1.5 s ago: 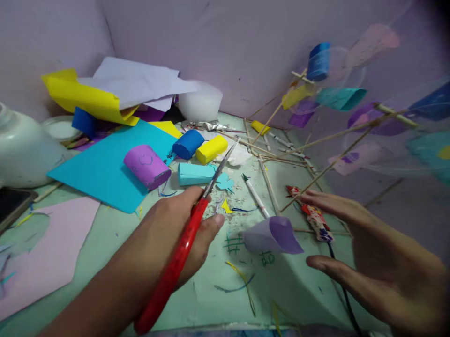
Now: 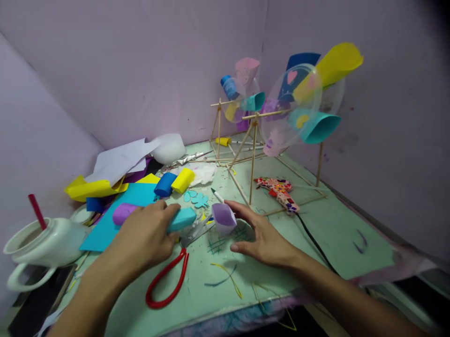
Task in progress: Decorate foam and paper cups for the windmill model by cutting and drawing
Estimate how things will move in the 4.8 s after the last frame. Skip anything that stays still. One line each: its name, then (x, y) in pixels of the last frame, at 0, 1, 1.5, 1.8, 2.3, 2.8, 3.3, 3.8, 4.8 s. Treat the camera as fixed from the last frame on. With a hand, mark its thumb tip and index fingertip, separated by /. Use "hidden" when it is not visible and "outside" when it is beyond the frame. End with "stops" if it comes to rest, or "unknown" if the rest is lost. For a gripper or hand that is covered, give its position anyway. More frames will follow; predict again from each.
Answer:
scissors with red and yellow handles: (183, 248) (183, 248) (183, 248) (183, 248) (183, 248) (183, 248) (183, 248) (183, 248) (165, 234)
lavender paper cup: (224, 220) (226, 228) (231, 227) (229, 229) (210, 214) (204, 218) (206, 218) (216, 217) (224, 217)
light teal foam cup: (181, 220) (206, 234) (215, 234) (216, 235) (153, 198) stops
left hand: (176, 232)/(179, 217) (212, 247)/(212, 232) (212, 254)/(215, 237) (213, 257)/(215, 241) (160, 197)/(148, 189) (201, 220)/(201, 215) (198, 215)/(204, 219) (185, 226)/(184, 211) (175, 239)/(175, 222)
right hand: (229, 249)/(224, 202) (225, 250)/(222, 231) (227, 245)/(226, 237) (223, 248)/(228, 241) (208, 222)/(204, 210) (206, 219)/(204, 218) (211, 206)/(210, 219) (212, 211)/(216, 214) (218, 210)/(217, 208)

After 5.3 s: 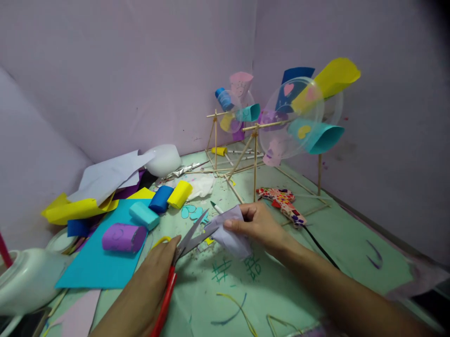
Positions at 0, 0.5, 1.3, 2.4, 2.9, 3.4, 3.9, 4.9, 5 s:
scissors with red and yellow handles: (174, 262) (181, 265) (180, 266) (184, 264) (184, 267) (184, 268) (161, 254) stops
lavender paper cup: (231, 233) (227, 241) (228, 241) (225, 245) (223, 245) (223, 245) (218, 236) (214, 250) (215, 252)
left hand: (170, 267)/(181, 237) (178, 274)/(190, 241) (172, 271)/(191, 246) (180, 271)/(194, 245) (180, 272)/(195, 252) (180, 273)/(196, 252) (156, 260)/(160, 259) (224, 264)/(206, 221) (221, 266)/(209, 222)
right hand: (223, 226)/(222, 225) (218, 233)/(220, 238) (221, 236)/(218, 239) (217, 241)/(210, 241) (218, 242)/(212, 243) (217, 241)/(220, 247) (219, 230)/(217, 226) (216, 266)/(201, 233) (218, 253)/(202, 232)

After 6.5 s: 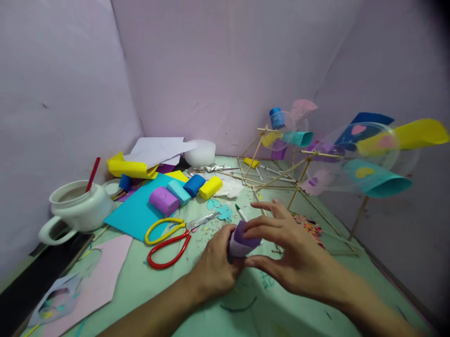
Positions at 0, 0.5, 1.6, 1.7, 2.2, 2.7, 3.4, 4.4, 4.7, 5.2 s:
lavender paper cup: (243, 242) (241, 245) (245, 246) (245, 246) (257, 250) (270, 270) (270, 270) (261, 263) (267, 259) (232, 241)
left hand: (248, 259)/(245, 231) (243, 260)/(246, 253) (245, 262)/(238, 265) (243, 260)/(238, 260) (234, 270)/(239, 231) (211, 227)/(212, 210) (214, 236)/(219, 219) (234, 246)/(231, 239) (231, 231)/(233, 232) (223, 220)/(227, 225)
right hand: (249, 256)/(242, 244) (246, 256)/(237, 259) (248, 259)/(249, 270) (248, 255)/(245, 256) (249, 254)/(243, 232) (264, 290)/(257, 235) (245, 266)/(235, 240) (267, 275)/(262, 274) (282, 262)/(269, 273) (248, 265)/(239, 246)

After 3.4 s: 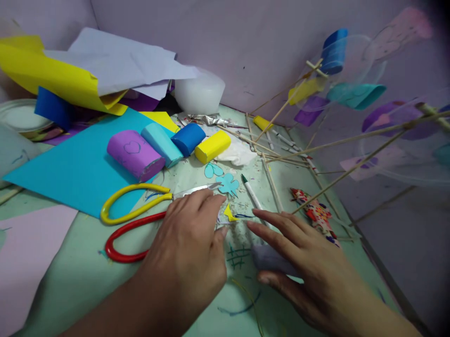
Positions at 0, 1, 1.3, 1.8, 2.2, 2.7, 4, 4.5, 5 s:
lavender paper cup: (271, 259) (271, 253) (286, 255) (240, 227) (250, 247) (251, 253) (241, 258) (226, 265) (229, 261)
left hand: (219, 223)/(227, 197) (249, 241)/(241, 225) (254, 224)/(249, 220) (248, 209)/(243, 209) (255, 221)/(260, 227) (252, 221)/(264, 233) (196, 176)/(230, 182) (217, 188)/(251, 196) (236, 209)/(250, 209)
right hand: (259, 266)/(247, 228) (307, 299)/(296, 292) (353, 297)/(326, 312) (277, 281)/(265, 249) (289, 318)/(242, 260) (292, 310)/(239, 265) (282, 316)/(232, 256) (245, 305)/(229, 313) (257, 288)/(245, 301)

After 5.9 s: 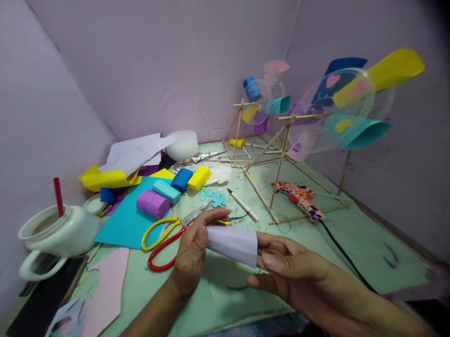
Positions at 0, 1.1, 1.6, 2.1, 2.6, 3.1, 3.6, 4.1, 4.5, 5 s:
lavender paper cup: (233, 243) (231, 262) (232, 262) (235, 242) (224, 212) (226, 209) (218, 208) (221, 213) (224, 216) (222, 218)
left hand: (208, 223)/(226, 213) (197, 212)/(229, 204) (203, 218)/(229, 205) (221, 220)/(225, 224) (211, 214)/(213, 206) (228, 219)/(224, 210) (223, 214)/(218, 206) (219, 215)/(216, 212) (221, 215)/(219, 211) (216, 210)/(215, 218)
right hand: (262, 264)/(234, 243) (238, 255)/(224, 271) (240, 257)/(235, 293) (235, 275)/(230, 247) (246, 227)/(249, 194) (222, 218)/(218, 199) (225, 213)/(220, 204) (226, 213)/(223, 206) (229, 205)/(227, 211) (228, 203)/(229, 212)

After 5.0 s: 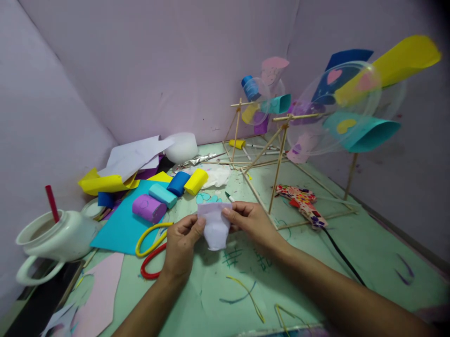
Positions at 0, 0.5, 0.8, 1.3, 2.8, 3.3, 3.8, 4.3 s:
lavender paper cup: (214, 226) (214, 225) (216, 225) (209, 221) (217, 228) (216, 220) (222, 212) (227, 204)
purple foam cup with a drawn heart: (149, 209) (149, 209) (149, 209) (149, 209) (149, 209) (149, 209) (160, 208) (175, 208)
left hand: (208, 218)/(208, 226) (206, 221)/(208, 221) (210, 222)/(214, 221) (196, 210)/(206, 213) (202, 211)/(209, 218) unknown
right hand: (220, 211)/(222, 219) (226, 216)/(223, 212) (223, 227)/(218, 225) (228, 216)/(221, 216) (215, 247)/(214, 248) (218, 225)/(222, 244) (220, 217)/(221, 237) (227, 205)/(221, 211)

